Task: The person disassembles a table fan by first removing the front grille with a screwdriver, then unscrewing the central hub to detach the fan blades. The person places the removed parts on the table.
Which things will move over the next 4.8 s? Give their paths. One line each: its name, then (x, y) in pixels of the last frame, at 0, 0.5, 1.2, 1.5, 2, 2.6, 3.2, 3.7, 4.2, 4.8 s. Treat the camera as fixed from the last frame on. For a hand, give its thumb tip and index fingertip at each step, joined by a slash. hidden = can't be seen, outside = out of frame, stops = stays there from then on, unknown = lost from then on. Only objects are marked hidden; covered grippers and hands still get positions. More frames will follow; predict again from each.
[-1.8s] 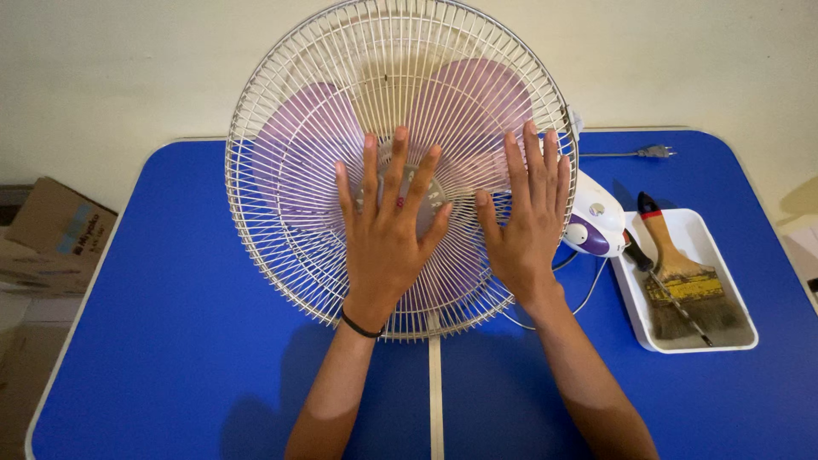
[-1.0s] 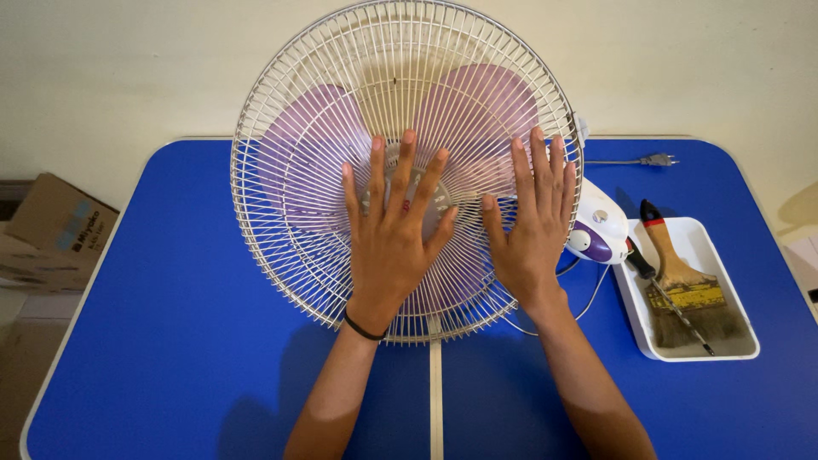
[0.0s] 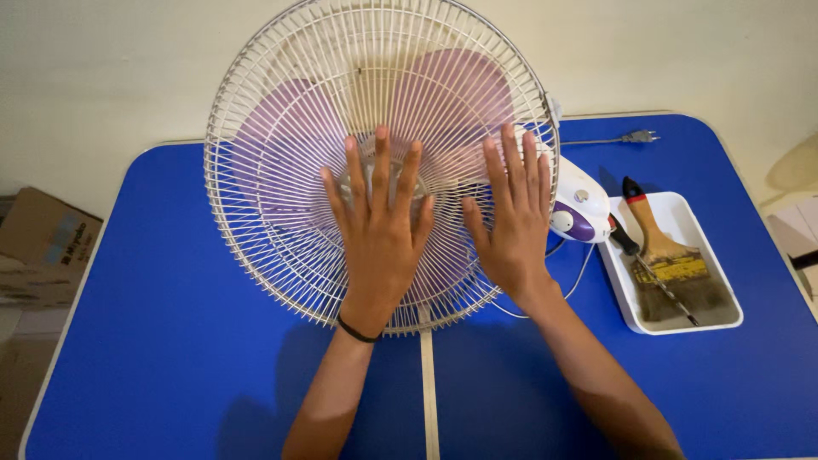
white table fan with purple blades: (386, 169) (386, 169) (386, 169) (386, 169) (386, 169) (386, 169) (386, 169) (386, 169) (392, 181) (376, 195)
red and black screwdriver: (643, 264) (643, 264) (643, 264) (643, 264) (707, 242) (696, 250) (599, 197) (593, 200) (591, 188) (576, 203)
left hand: (434, 194)/(417, 143) (574, 269)/(599, 245) (666, 301)/(696, 289) (673, 297)/(705, 284) (695, 287)/(724, 277) (657, 253)/(668, 206) (537, 168)/(549, 131) (529, 191)/(534, 155) (307, 201)/(291, 172) (275, 234)/(218, 203)
right hand: (464, 196)/(490, 139) (573, 277)/(571, 247) (710, 311)/(722, 299) (703, 311)/(715, 303) (699, 306)/(728, 288) (640, 286)/(633, 278) (563, 234)/(550, 239) (558, 241)/(543, 242) (569, 217)/(547, 210) (555, 233)/(534, 216)

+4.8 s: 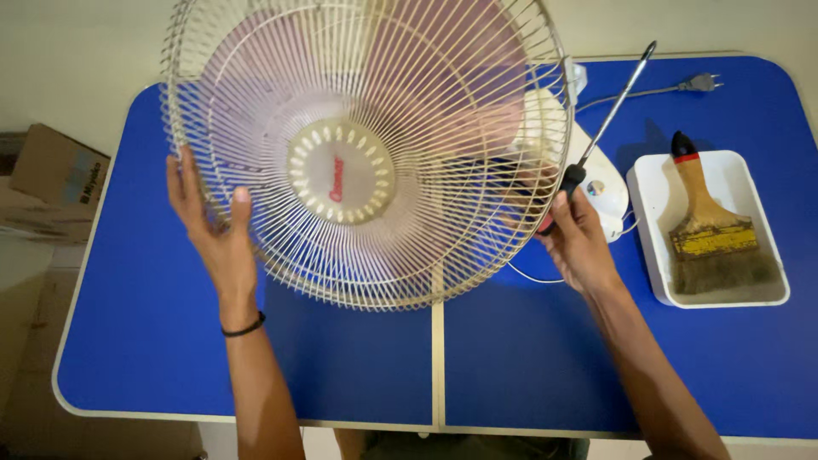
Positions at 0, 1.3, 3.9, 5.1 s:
white table fan with purple blades: (360, 143) (348, 140) (329, 124) (329, 158)
red and black screwdriver: (585, 156) (553, 201) outside outside
gray fan grille retaining ring: (377, 305) (391, 311) (356, 306) (347, 322)
left hand: (250, 186)/(186, 150) (534, 78)/(537, 77) (525, 92)/(524, 71) unknown
right hand: (560, 191)/(539, 171) (561, 238)/(533, 228) outside outside

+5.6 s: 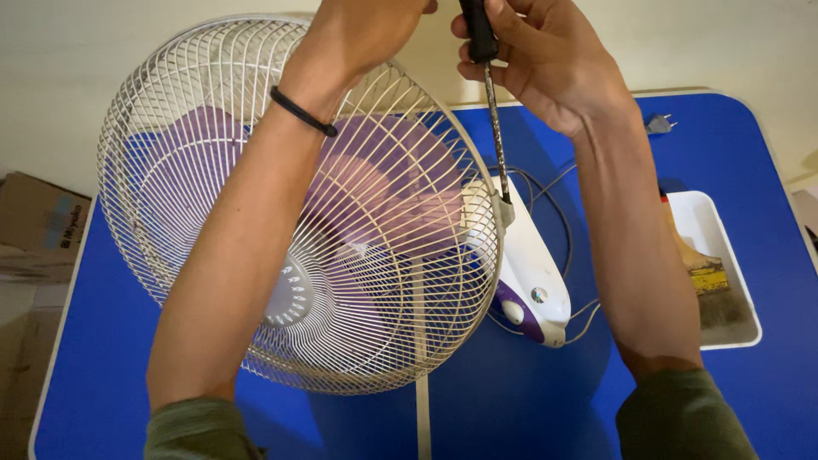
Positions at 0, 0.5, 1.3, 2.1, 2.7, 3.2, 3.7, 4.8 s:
red and black screwdriver: (487, 70) (480, 70) (482, 78) (474, 73) (475, 78) (468, 76) (474, 79) (485, 73)
right hand: outside/(472, 9) (475, 5)/(458, 14) (464, 22)/(463, 30) (471, 15)/(452, 6) (474, 26)/(455, 18) (470, 34)/(451, 20) (475, 39)/(464, 12) (496, 37)/(476, 10)

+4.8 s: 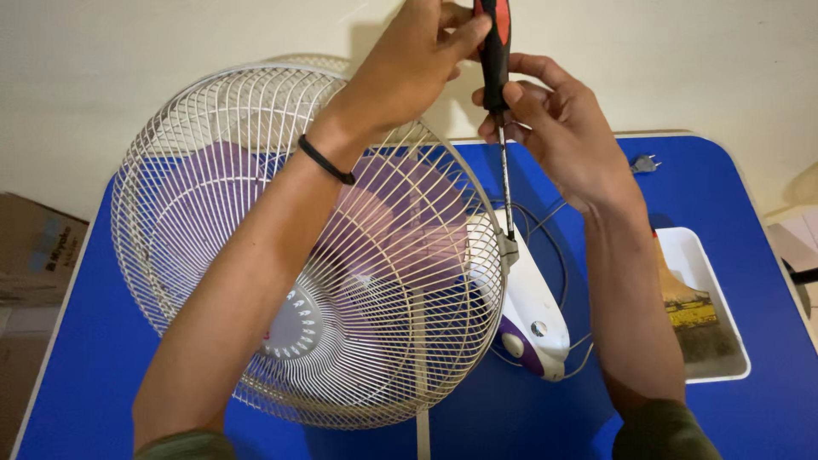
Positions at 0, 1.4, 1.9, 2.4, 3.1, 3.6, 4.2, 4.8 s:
left hand: (483, 13)/(481, 16) (491, 26)/(476, 42) (497, 31)/(481, 48) (494, 34)/(471, 53) (489, 32)/(480, 60) (487, 31)/(482, 52) (494, 36)/(473, 59) (500, 30)/(476, 53)
right hand: (510, 88)/(492, 63) (474, 103)/(475, 74) (485, 99)/(483, 83) (489, 98)/(487, 75) (488, 111)/(487, 71) (477, 117)/(476, 82) (477, 120)/(481, 85) (469, 132)/(473, 89)

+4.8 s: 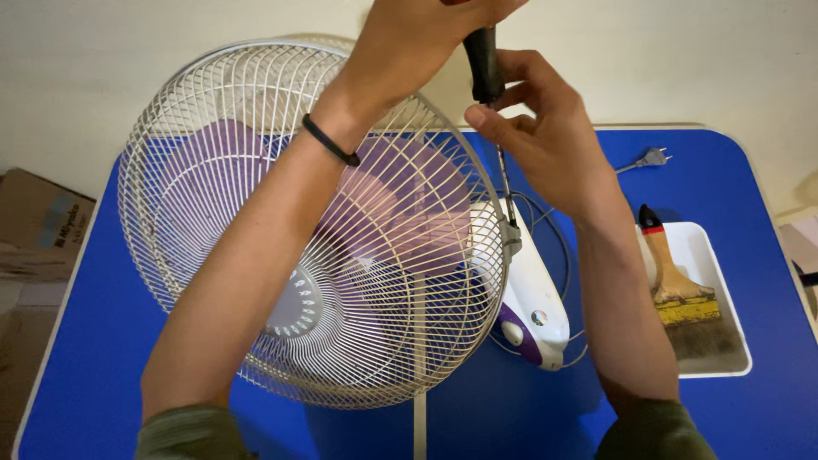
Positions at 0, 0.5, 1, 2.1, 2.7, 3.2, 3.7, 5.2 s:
white table fan with purple blades: (323, 235) (323, 235) (323, 235) (355, 206) (347, 198) (334, 202) (340, 204) (381, 216)
red and black screwdriver: (489, 100) (494, 91) (509, 75) (658, 234) (656, 235) (605, 203) stops
gray fan grille retaining ring: (339, 397) (339, 397) (339, 397) (339, 397) (361, 358) (364, 356) (355, 367) (407, 398)
left hand: outside/(483, 23) outside/(483, 14) outside (521, 217)/(512, 210) (505, 220)/(517, 201) (289, 195)/(276, 161) (172, 216)/(162, 206) (229, 272)/(192, 248)
right hand: (475, 110)/(479, 63) (499, 96)/(494, 45) (505, 73)/(492, 36) (646, 230)/(657, 211) (638, 229)/(653, 207) (488, 292)/(519, 237) (497, 280)/(517, 238) (562, 246)/(574, 216)

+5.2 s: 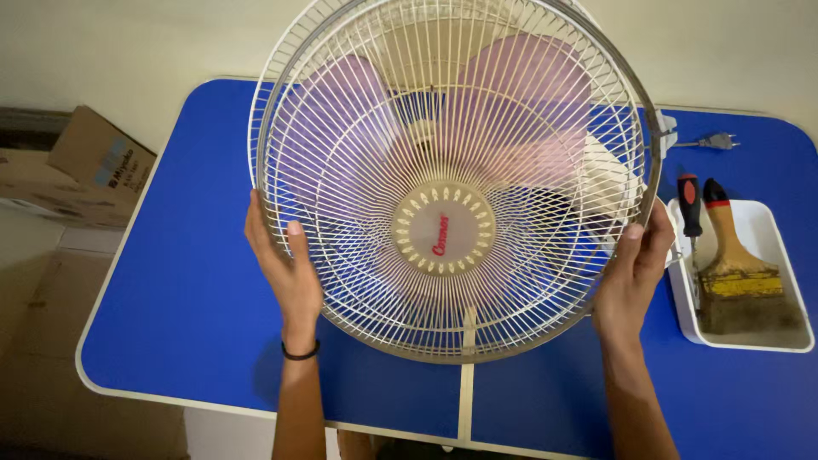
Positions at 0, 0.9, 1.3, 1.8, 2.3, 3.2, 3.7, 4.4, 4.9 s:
white table fan with purple blades: (445, 179) (462, 178) stops
gray fan grille retaining ring: (454, 359) (469, 365) (465, 360) (466, 362) (463, 361) (438, 377) (366, 388) (236, 400) (211, 403)
left hand: (292, 219)/(253, 192) (327, 235)/(290, 203) (320, 240)/(287, 204) (311, 242)/(282, 210) (301, 256)/(281, 230) (252, 261)/(230, 229) (160, 298)/(140, 276) (68, 401)/(37, 396) (85, 408)/(47, 404)
right hand: (634, 227)/(648, 197) (669, 211)/(669, 185) (666, 206)/(651, 185) (665, 207)/(655, 187) (664, 205)/(652, 193) (645, 217)/(642, 182) (512, 202)/(531, 153) (260, 375)/(259, 327) (255, 334)/(261, 311)

